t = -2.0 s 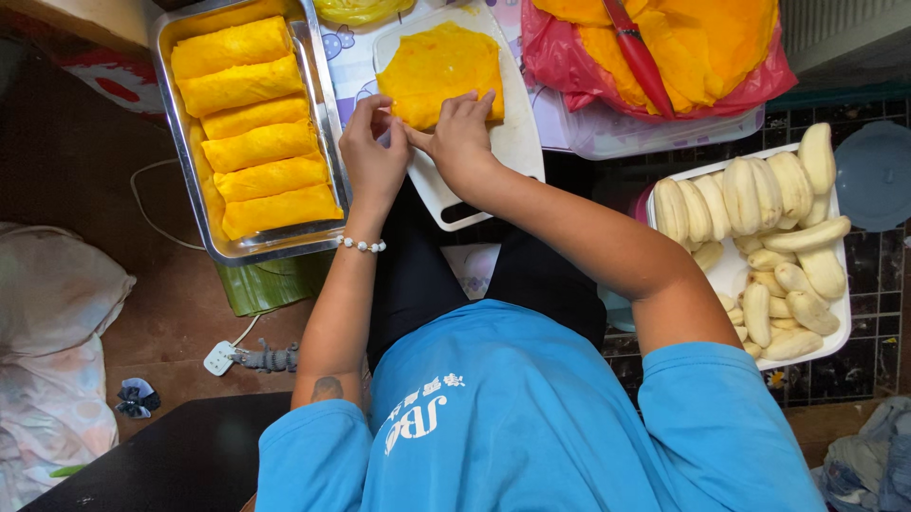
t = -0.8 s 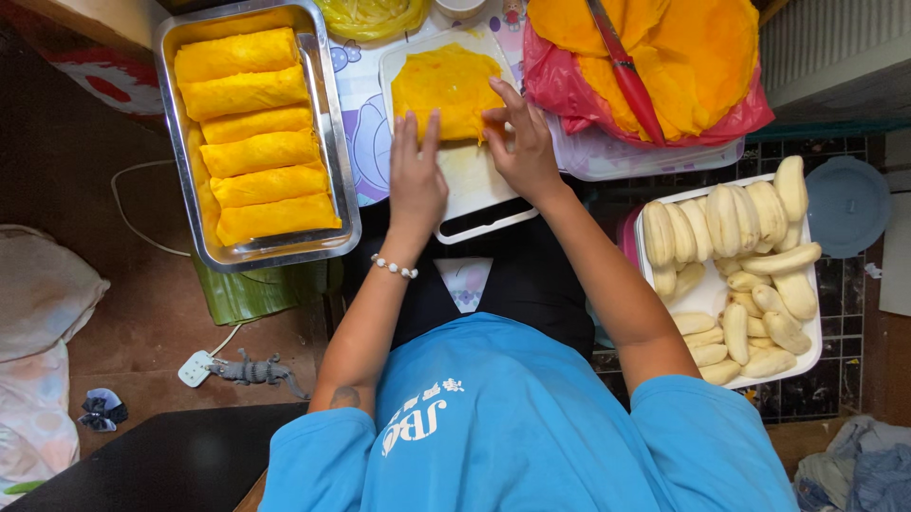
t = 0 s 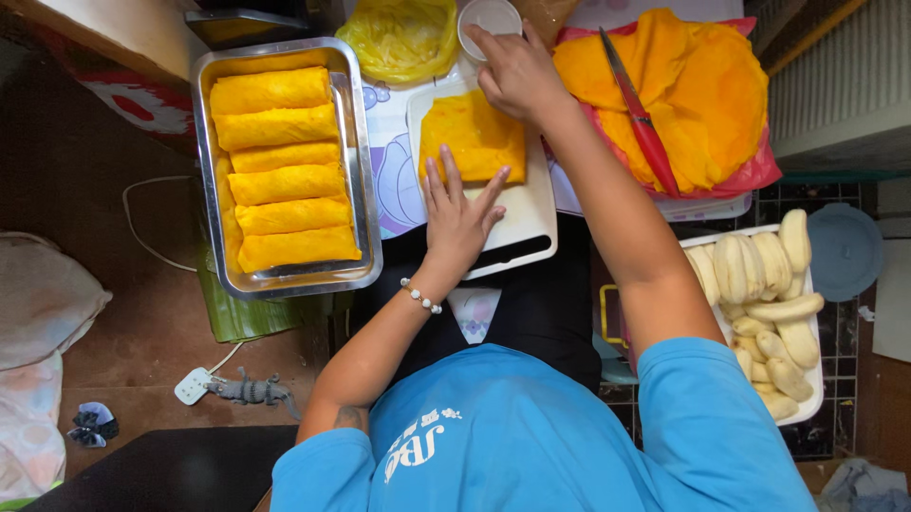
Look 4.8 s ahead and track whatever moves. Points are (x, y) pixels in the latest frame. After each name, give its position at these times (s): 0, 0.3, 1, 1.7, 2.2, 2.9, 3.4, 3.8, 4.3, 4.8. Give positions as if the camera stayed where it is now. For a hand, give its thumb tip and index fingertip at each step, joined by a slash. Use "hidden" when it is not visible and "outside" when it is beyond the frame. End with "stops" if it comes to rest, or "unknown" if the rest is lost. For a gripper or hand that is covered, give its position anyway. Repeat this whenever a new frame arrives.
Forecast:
left hand: (505, 210)/(507, 167) (506, 211)/(505, 167) (503, 215)/(501, 179) (505, 215)/(502, 178) (506, 217)/(511, 170) (503, 217)/(506, 171) (502, 220)/(508, 175) (499, 213)/(509, 165) (423, 176)/(435, 126) (428, 177)/(430, 161)
right hand: (485, 67)/(470, 23) (482, 94)/(457, 45) (434, 155)/(425, 90) (457, 143)/(452, 83) (516, 80)/(500, 29) (503, 179)/(520, 108) (498, 173)/(517, 107) (526, 181)/(520, 158) (510, 191)/(509, 170) (504, 191)/(507, 168)

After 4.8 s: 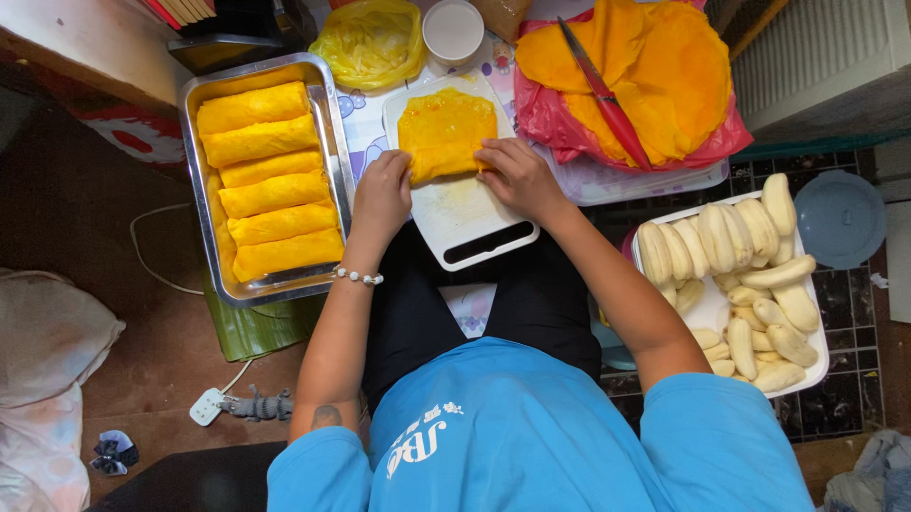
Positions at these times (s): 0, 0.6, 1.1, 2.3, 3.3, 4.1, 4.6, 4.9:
yellow spring roll: (447, 138) (445, 130) (444, 123) (449, 112) (450, 107) (458, 90) (460, 136) (462, 163)
left hand: (408, 171)/(409, 157) (412, 160)/(411, 146) (411, 150)/(406, 131) (424, 131)/(434, 96) (434, 107)/(438, 96) (446, 115)/(451, 56) (433, 144)/(444, 121) (431, 164)/(440, 139)
right hand: (481, 178)/(481, 155) (481, 153)/(477, 136) (482, 127)/(480, 122) (474, 129)/(473, 103) (470, 109)/(464, 90) (473, 80)/(477, 69) (497, 130)/(488, 116) (500, 160)/(500, 147)

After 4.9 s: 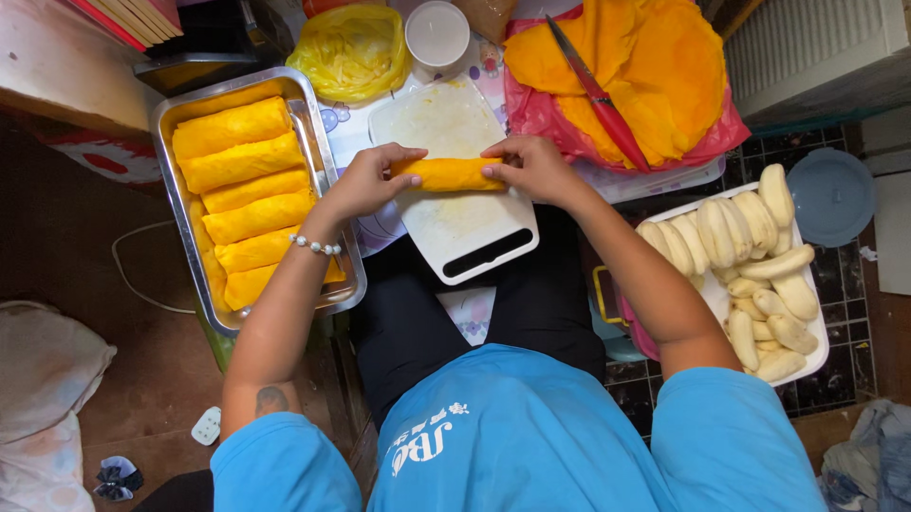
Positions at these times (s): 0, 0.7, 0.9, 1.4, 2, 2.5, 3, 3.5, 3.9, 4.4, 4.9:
yellow spring roll: (450, 175) (447, 174) (449, 176) (447, 177) (444, 187) (251, 203) (250, 194) (241, 192) stops
red-handled knife: (598, 95) (598, 95) (598, 95) (598, 95) (598, 95) (598, 95) (598, 95) (598, 95) (606, 94) (706, 100) (694, 105)
left hand: (418, 181)/(426, 155) (408, 203)/(391, 165) (422, 205)/(420, 159) (427, 210)/(410, 155) (418, 212)/(412, 172) (231, 235)/(193, 189) (219, 229)/(185, 193) (307, 223)/(270, 189) (530, 168)/(531, 147) (619, 134)/(639, 95) (595, 139)/(610, 124)
right hand: (489, 173)/(488, 158) (497, 215)/(488, 178) (476, 213)/(470, 166) (484, 218)/(476, 182) (479, 210)/(469, 166) (306, 208)/(275, 173) (312, 200)/(289, 161) (475, 147)/(472, 125) (616, 127)/(634, 98) (691, 123)/(697, 120) (657, 135)/(686, 123)

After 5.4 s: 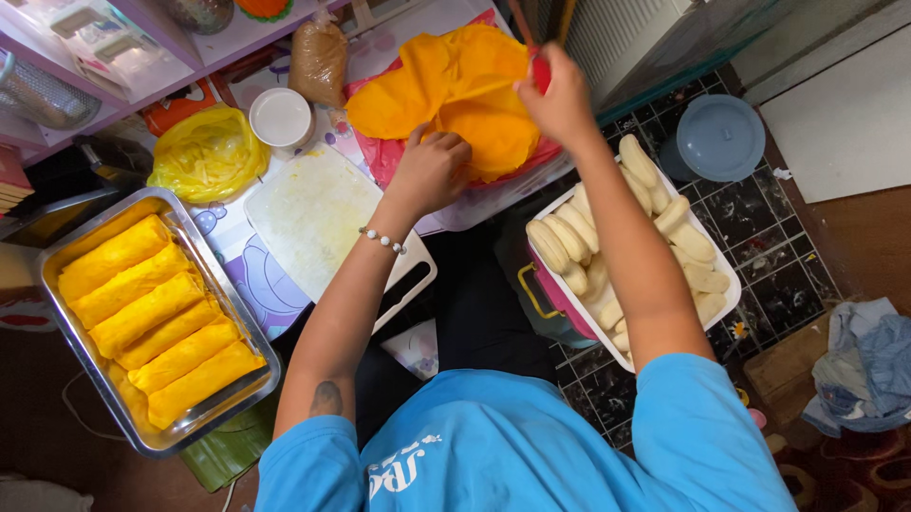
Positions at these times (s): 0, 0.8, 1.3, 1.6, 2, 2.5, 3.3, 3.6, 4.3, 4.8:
red-handled knife: (535, 54) (610, 20) (487, 102) (464, 97) (473, 129) stops
yellow spring roll wrapper: (477, 82) (501, 72) (375, 150) (387, 197) (370, 237) (352, 240) (341, 215) (337, 229) (320, 223) (311, 216)
left hand: (463, 173)/(463, 163) (447, 73)/(476, 58) (289, 158)/(370, 85) (317, 192)/(366, 155) (256, 283)/(347, 242) (267, 250)/(276, 263) (256, 225)/(239, 192) (264, 241)/(235, 185) (286, 266)/(273, 231) (220, 264)/(210, 255)
right hand: (517, 82)/(535, 68) (543, 61)/(579, 55) (482, 128)/(509, 115) (447, 128)/(442, 114) (373, 205)/(361, 183) (380, 213)/(352, 174) (366, 162)/(345, 140) (326, 192)/(279, 170) (282, 237)/(274, 217) (346, 196)/(347, 174)

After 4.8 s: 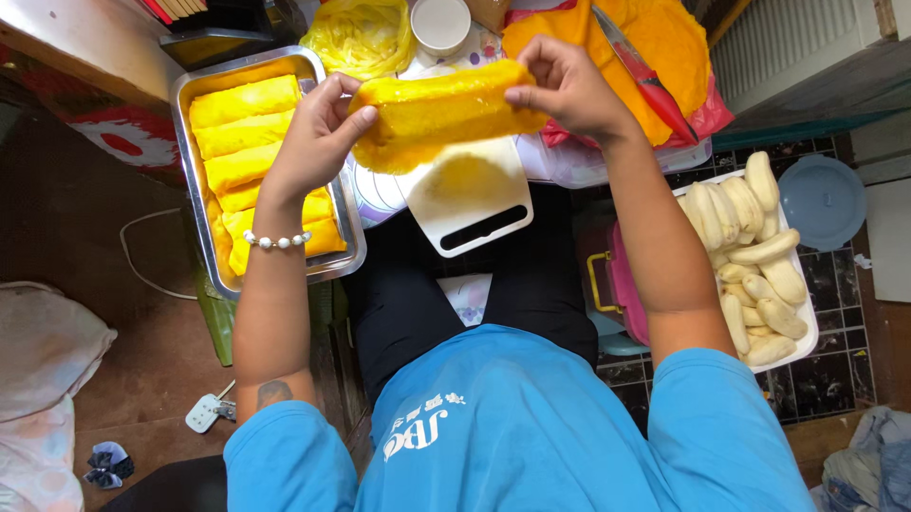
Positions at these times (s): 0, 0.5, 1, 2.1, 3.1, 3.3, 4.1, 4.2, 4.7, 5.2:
yellow spring roll wrapper: (444, 114) (433, 136) (439, 135) (444, 119) (436, 120) (435, 111) (423, 106) stops
yellow spring roll wrapper: (548, 28) (548, 28) (548, 28) (548, 28) (548, 28) (548, 28) (547, 33) (549, 33) (573, 9) outside
left hand: (372, 116)/(365, 104) (369, 120)/(363, 86) (380, 120)/(386, 78) (387, 101)/(388, 83) (359, 108)/(366, 85) (359, 98)/(360, 77) (505, 100)/(513, 83) (514, 93)/(523, 80) (540, 77)/(560, 47) (562, 69)/(566, 47)
right hand: (509, 95)/(520, 73) (490, 89)/(481, 69) (483, 92)/(475, 57) (498, 68)/(494, 59) (500, 73)/(489, 56) (499, 60)/(493, 43) (537, 72)/(547, 63) (540, 70)/(548, 58) (601, 4)/(601, 2) outside

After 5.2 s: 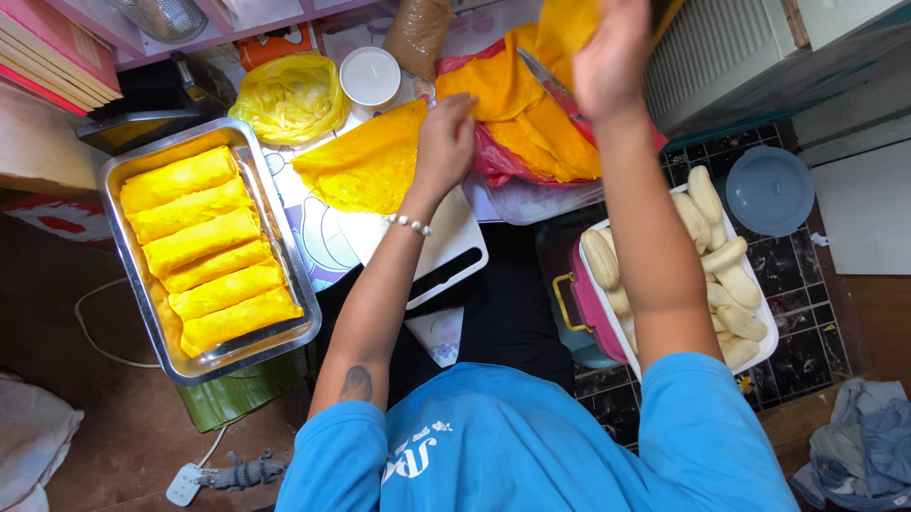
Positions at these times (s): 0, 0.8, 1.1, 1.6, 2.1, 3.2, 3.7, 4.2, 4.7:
yellow spring roll wrapper: (572, 31) (399, 265) (398, 253) (381, 217) (375, 206) stops
peeled banana: hidden hidden hidden hidden hidden (662, 295) (707, 311) stops
left hand: (474, 117)/(476, 94) (351, 290)/(367, 239) (328, 279)/(329, 256) (328, 241)/(316, 227) (381, 254)/(369, 226) (602, 311)/(624, 298) (656, 281)/(629, 253) (678, 277)/(624, 243) (684, 273)/(646, 233)
right hand: outside (421, 245)/(401, 218) (430, 234)/(419, 209) (421, 182)/(413, 160) (448, 230)/(437, 210) (647, 295)/(674, 288) (709, 310)/(721, 311) (707, 314)/(720, 314) (712, 319)/(725, 317)

